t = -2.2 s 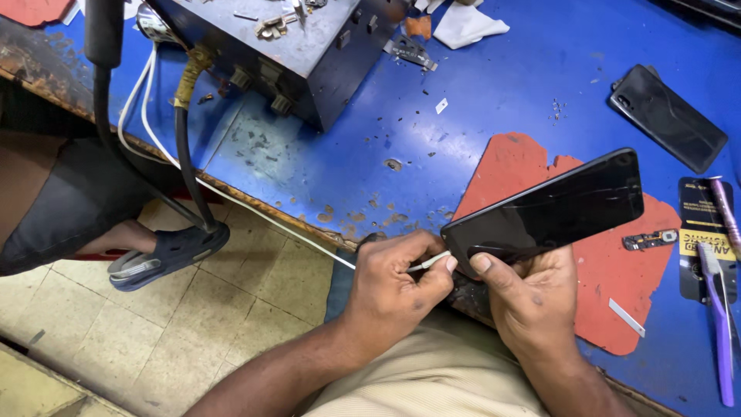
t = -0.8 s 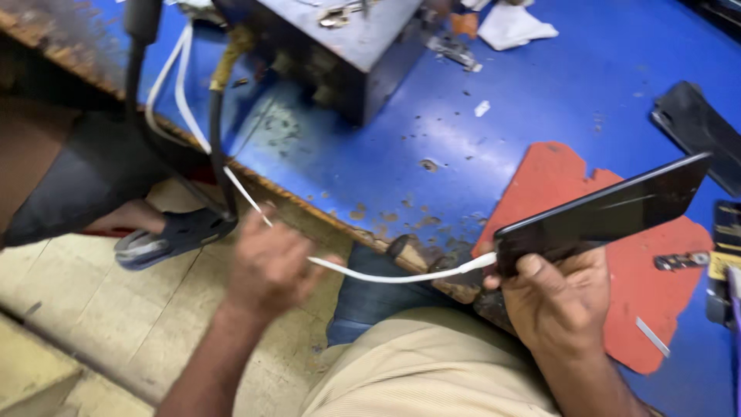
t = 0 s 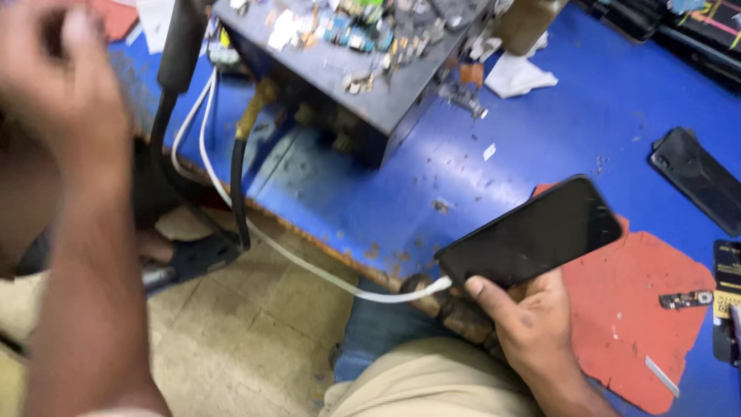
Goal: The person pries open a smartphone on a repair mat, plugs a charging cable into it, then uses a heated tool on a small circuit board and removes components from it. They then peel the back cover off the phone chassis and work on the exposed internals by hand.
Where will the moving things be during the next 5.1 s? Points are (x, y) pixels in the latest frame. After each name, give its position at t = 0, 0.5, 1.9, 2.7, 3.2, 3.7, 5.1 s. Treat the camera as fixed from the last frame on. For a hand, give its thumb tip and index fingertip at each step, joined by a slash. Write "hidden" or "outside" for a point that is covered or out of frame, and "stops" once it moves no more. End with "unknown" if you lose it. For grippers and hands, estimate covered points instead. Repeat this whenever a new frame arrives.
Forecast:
black smartphone with cracked screen: (530, 236) (499, 283) (489, 218) (553, 252) (556, 256) (563, 253) (444, 240)
white charging cable: (272, 244) (182, 216) (253, 226) (287, 241) (292, 245) (295, 243) (277, 178)
right hand: (474, 282)/(479, 257) (461, 322)/(483, 279) (458, 265)/(465, 221) (508, 297)/(520, 244) (517, 297)/(518, 250) (526, 293)/(522, 253) (446, 245)/(429, 216)

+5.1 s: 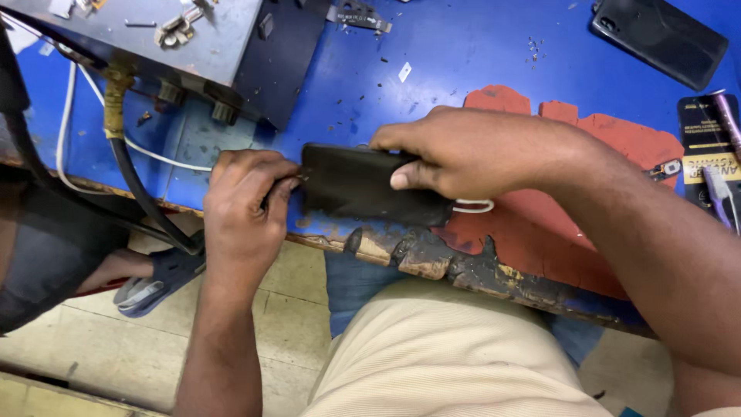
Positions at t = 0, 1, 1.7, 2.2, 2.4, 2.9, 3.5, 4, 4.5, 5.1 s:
white charging cable: (197, 168) (194, 165) (235, 176) stops
small narrow circuit board: (660, 171) (660, 171) (660, 171) (652, 178) (645, 166) (657, 154) (616, 209) (560, 197) (558, 197) (546, 204)
thin silver cutter blade: (633, 261) (633, 261) (633, 261) (633, 261) (633, 261) (633, 261) (629, 261) (626, 262) (603, 233) (576, 199)
left hand: (289, 179)/(290, 166) (282, 171)/(281, 162) (218, 184)/(226, 182) (365, 182)/(372, 175) (439, 197)/(458, 186) (571, 205)/(598, 172) (590, 222)/(595, 169) (526, 217)/(547, 167) (509, 250)/(538, 219) (495, 267)/(521, 233)
right hand: (388, 188)/(369, 163) (422, 141)/(402, 134) outside (661, 199)/(659, 174) (649, 187)/(640, 166) (646, 181)/(646, 161) (614, 238)/(612, 215) (611, 272)/(620, 259) (604, 273)/(620, 266) (574, 219)/(573, 201)

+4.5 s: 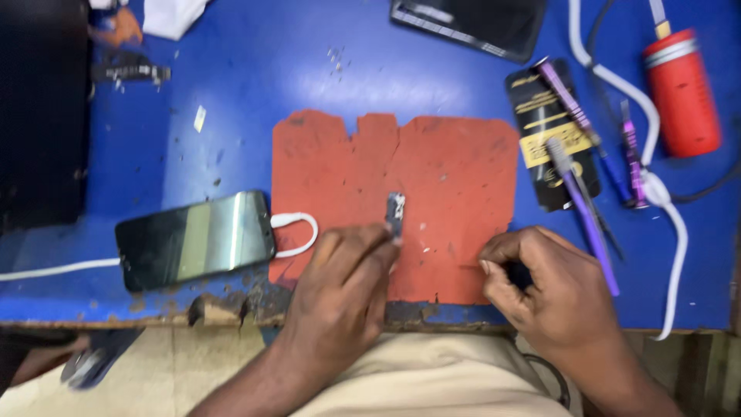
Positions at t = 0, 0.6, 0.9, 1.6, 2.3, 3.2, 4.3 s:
thin silver cutter blade: (455, 241) (421, 212) (416, 204) (415, 209) stops
left hand: (382, 270)/(395, 237) (378, 286)/(391, 250) (385, 284)/(393, 249) (387, 287)/(394, 253) (387, 287)/(394, 253) (383, 289)/(394, 253) (386, 293)/(399, 252)
right hand: (487, 267)/(498, 258) (441, 222)/(434, 205) (433, 216)/(431, 199) (432, 221)/(431, 207) stops

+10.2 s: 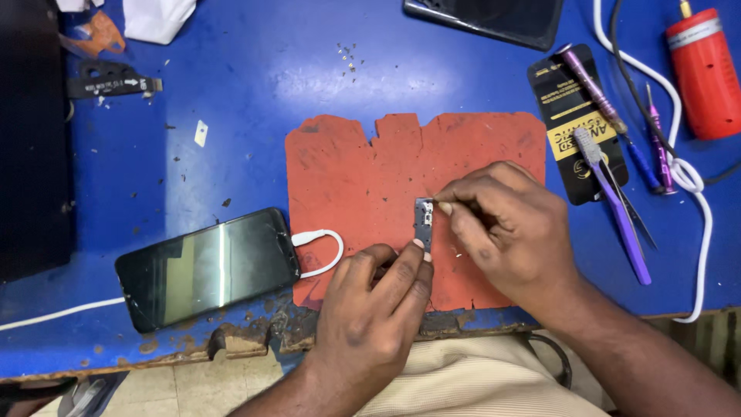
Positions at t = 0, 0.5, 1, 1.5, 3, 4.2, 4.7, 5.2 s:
thin silver cutter blade: (438, 202) (433, 197) (433, 202) (442, 214) (485, 232) stops
red-handled tool with thin metal tip: (704, 72) (704, 72) (704, 72) (704, 72) (678, 49) (557, 246) (560, 253) (553, 256)
left hand: (414, 302)/(423, 259) (411, 299)/(421, 256) (410, 298)/(421, 254) (410, 298)/(422, 253) (406, 282)/(417, 248) (419, 287)/(436, 235) (433, 274)/(447, 210) (418, 276)/(445, 211)
right hand: (452, 205)/(448, 193) (442, 203)/(439, 189) (439, 203)/(436, 189) (461, 219)/(451, 204) (662, 71)/(721, 25) (534, 264)/(555, 217) (539, 267)/(558, 224) (535, 274)/(553, 230)

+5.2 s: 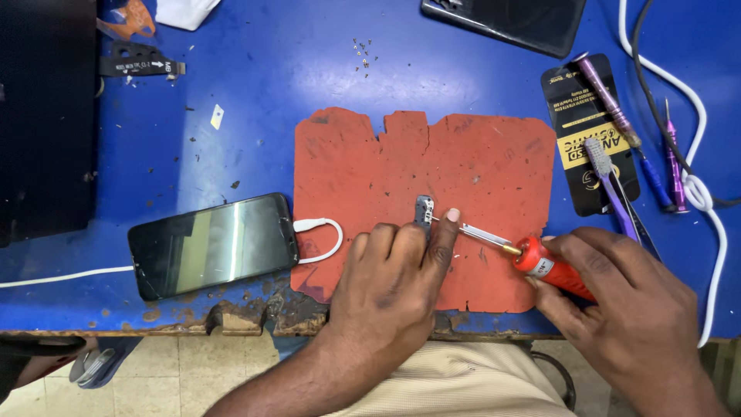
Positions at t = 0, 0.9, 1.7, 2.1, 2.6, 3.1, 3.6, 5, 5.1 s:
red-handled tool with thin metal tip: (557, 269) (556, 271) (556, 269) (557, 269) (558, 272) (555, 277) (552, 282) (541, 299) (541, 299)
left hand: (416, 274)/(448, 211) (417, 272)/(449, 214) (414, 272)/(448, 212) (429, 256)/(412, 203) (422, 254)/(406, 202) (423, 255)/(409, 199) (423, 255)/(405, 199) (417, 263)/(406, 219) (415, 263)/(405, 218)
right hand: (536, 285)/(557, 241) (535, 287)/(557, 244) (534, 288)/(557, 243) (535, 287)/(556, 243) (537, 290)/(556, 243) (534, 291)/(555, 244) (534, 299)/(550, 251) (529, 312)/(542, 268) (528, 312)/(542, 268)

